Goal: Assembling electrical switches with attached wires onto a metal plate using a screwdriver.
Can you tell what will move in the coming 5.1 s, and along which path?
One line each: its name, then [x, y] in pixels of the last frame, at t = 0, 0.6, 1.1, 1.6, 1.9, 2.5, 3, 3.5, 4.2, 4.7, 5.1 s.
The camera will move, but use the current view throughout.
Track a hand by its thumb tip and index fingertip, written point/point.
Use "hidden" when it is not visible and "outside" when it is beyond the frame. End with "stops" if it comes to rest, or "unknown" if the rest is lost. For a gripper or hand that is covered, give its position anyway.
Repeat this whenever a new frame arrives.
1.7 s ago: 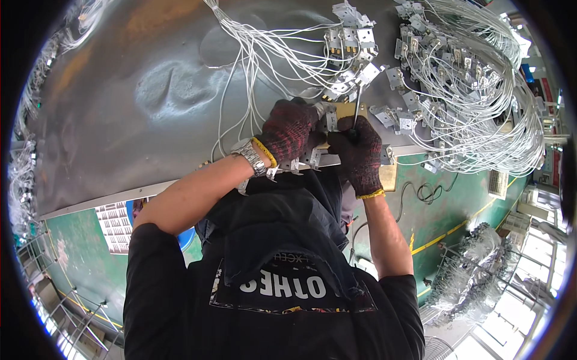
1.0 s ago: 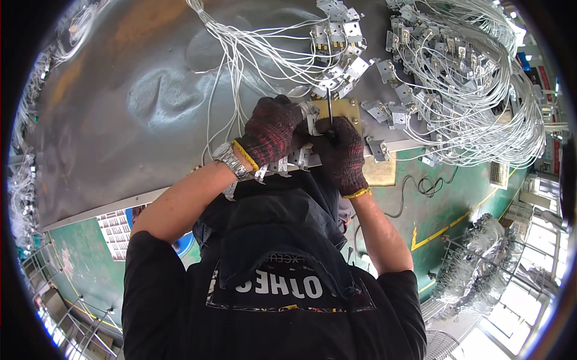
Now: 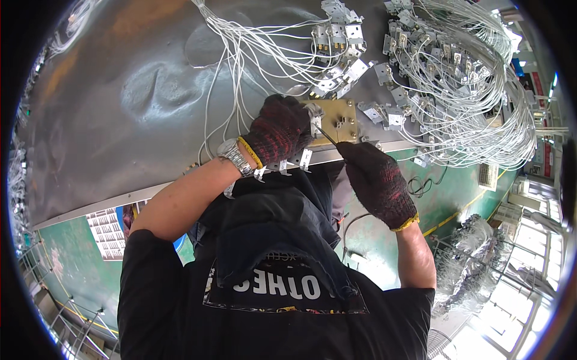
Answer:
right hand: [349, 166]/[343, 146] [351, 166]/[347, 144] [350, 157]/[342, 141] [350, 159]/[344, 143] [351, 161]/[345, 144] [348, 156]/[343, 141] [345, 161]/[340, 148] [347, 163]/[343, 148] [354, 159]/[351, 138] [351, 164]/[347, 144] [350, 157]/[345, 141]

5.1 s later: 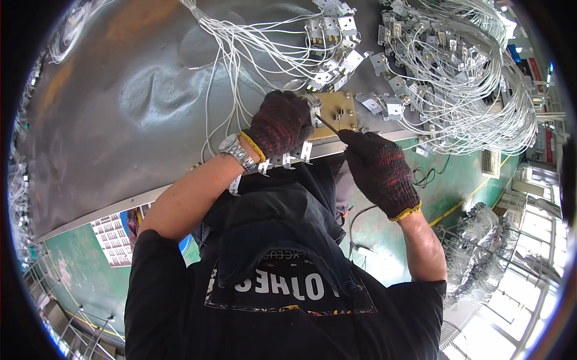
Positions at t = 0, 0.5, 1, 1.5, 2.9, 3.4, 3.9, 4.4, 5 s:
screwdriver: [337, 134] [336, 134] [357, 106] [365, 55] hidden hidden [351, 109] [334, 109] [332, 116]
wired metal switch: [315, 113] [316, 113] [298, 122] hidden hidden hidden hidden hidden hidden
wired metal switch: hidden hidden hidden hidden [329, 80] [333, 76] [312, 115] [304, 110] [311, 110]
left hand: [308, 128]/[314, 105] [310, 131]/[310, 110] [316, 148]/[294, 127] [272, 141]/[260, 119] [309, 118]/[308, 78] [309, 109]/[314, 70] [278, 125]/[283, 105] [287, 120]/[288, 103] [299, 121]/[301, 99]
right hand: [351, 150]/[344, 134] [347, 152]/[341, 132] [345, 127]/[346, 114] [349, 71]/[357, 50] [336, 84]/[341, 81] [338, 78]/[341, 83] [315, 125]/[324, 114] [305, 123]/[317, 118] [304, 127]/[317, 124]

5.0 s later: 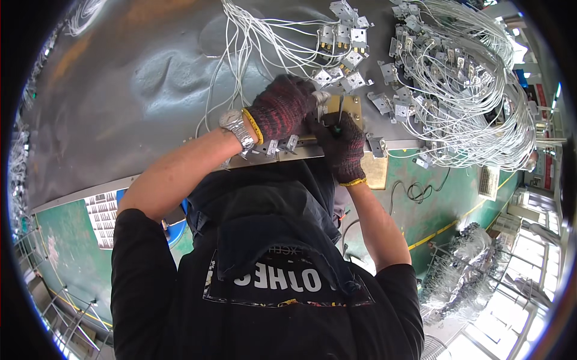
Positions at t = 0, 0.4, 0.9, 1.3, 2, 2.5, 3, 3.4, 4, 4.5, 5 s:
screwdriver: [340, 117] [346, 126] [345, 136] [345, 138] [343, 136] [344, 134] [342, 134] [357, 129] [349, 118] [342, 109] [332, 115]
wired metal switch: [320, 110] [324, 116] [325, 117] [327, 117] [328, 119] [327, 117] [327, 117] [312, 125] hidden hidden hidden
wired metal switch: hidden hidden hidden hidden hidden hidden hidden hidden [329, 98] [321, 108] [313, 115]
left hand: [307, 120]/[312, 99] [311, 129]/[318, 105] [316, 126]/[322, 110] [317, 125]/[322, 110] [316, 128]/[320, 111] [315, 122]/[318, 111] [316, 129]/[321, 112] [310, 144]/[309, 113] [285, 130]/[293, 91] [284, 140]/[285, 106] [288, 126]/[298, 102]
right hand: [311, 125]/[324, 123] [339, 149]/[344, 125] [359, 156]/[352, 137] [358, 157]/[351, 141] [353, 152]/[348, 137] [355, 153]/[350, 137] [351, 153]/[347, 136] [350, 149]/[352, 130] [327, 115]/[328, 100] [329, 122]/[332, 109] [320, 129]/[323, 122]

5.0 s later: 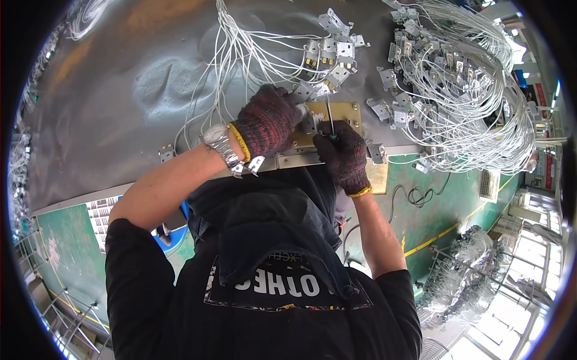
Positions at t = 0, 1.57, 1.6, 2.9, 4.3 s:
screwdriver: [331, 122] [340, 145] [340, 144] hidden [348, 91]
bundle of white wires with switches: [246, 49] [246, 49] [246, 49] [241, 40] [266, 47]
wired metal switch: [312, 122] [324, 123] [325, 123] [246, 147] hidden
left hand: [288, 134]/[297, 109] [316, 129]/[319, 118] [315, 129]/[318, 118] [245, 180]/[240, 151] [301, 114]/[295, 89]
right hand: [319, 136]/[322, 130] [350, 165]/[345, 151] [349, 165]/[344, 151] [304, 37]/[308, 25] [325, 102]/[332, 90]

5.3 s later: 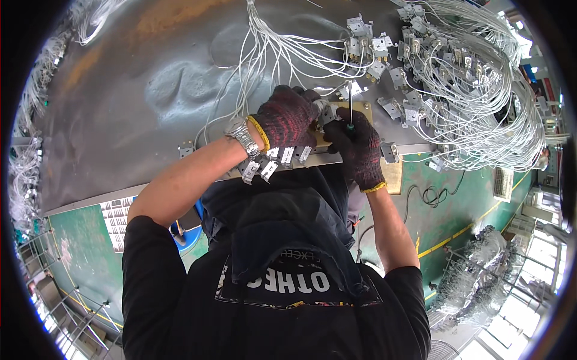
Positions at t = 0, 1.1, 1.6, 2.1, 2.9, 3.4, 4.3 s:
screwdriver: [350, 112] [359, 141] [353, 142] [354, 143] [352, 89] [343, 102] [332, 128]
wired metal switch: [350, 90] [350, 90] [350, 90] [350, 90] [336, 90] [326, 106] [330, 115]
left hand: [310, 141]/[315, 109] [325, 134]/[330, 114] [326, 135]/[332, 115] [328, 135]/[326, 116] [305, 135]/[296, 118] [308, 131]/[307, 106] [328, 139]/[326, 109]
right hand: [332, 130]/[337, 115] [368, 166]/[367, 142] [365, 161]/[358, 146] [365, 161]/[361, 144] [345, 97]/[349, 84] [335, 120]/[339, 105] [330, 149]/[330, 123]

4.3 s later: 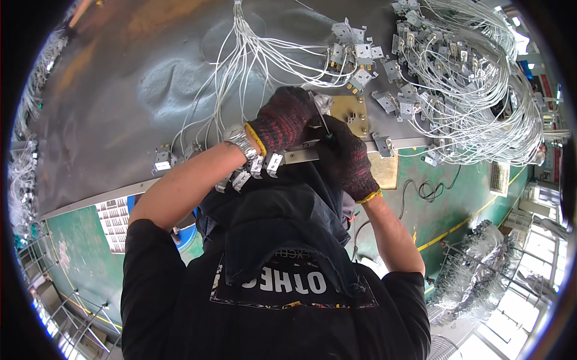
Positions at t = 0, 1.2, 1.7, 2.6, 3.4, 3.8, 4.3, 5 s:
screwdriver: [324, 122] [347, 139] [348, 137] [378, 103] [350, 111] [342, 116] [338, 120] [348, 142]
wired metal switch: [321, 110] [327, 118] [329, 116] [300, 125] hidden hidden hidden hidden
left hand: [320, 134]/[318, 103] [322, 128]/[324, 112] [321, 129]/[323, 112] [307, 151]/[295, 129] [292, 138]/[300, 106] [296, 130]/[296, 113] [306, 123]/[310, 105] [319, 134]/[323, 110]
right hand: [322, 144]/[322, 118] [358, 154]/[353, 142] [358, 151]/[353, 140] [363, 120]/[367, 101] [330, 127]/[332, 117] [323, 131]/[324, 125] [319, 136]/[320, 127] [361, 164]/[355, 142]

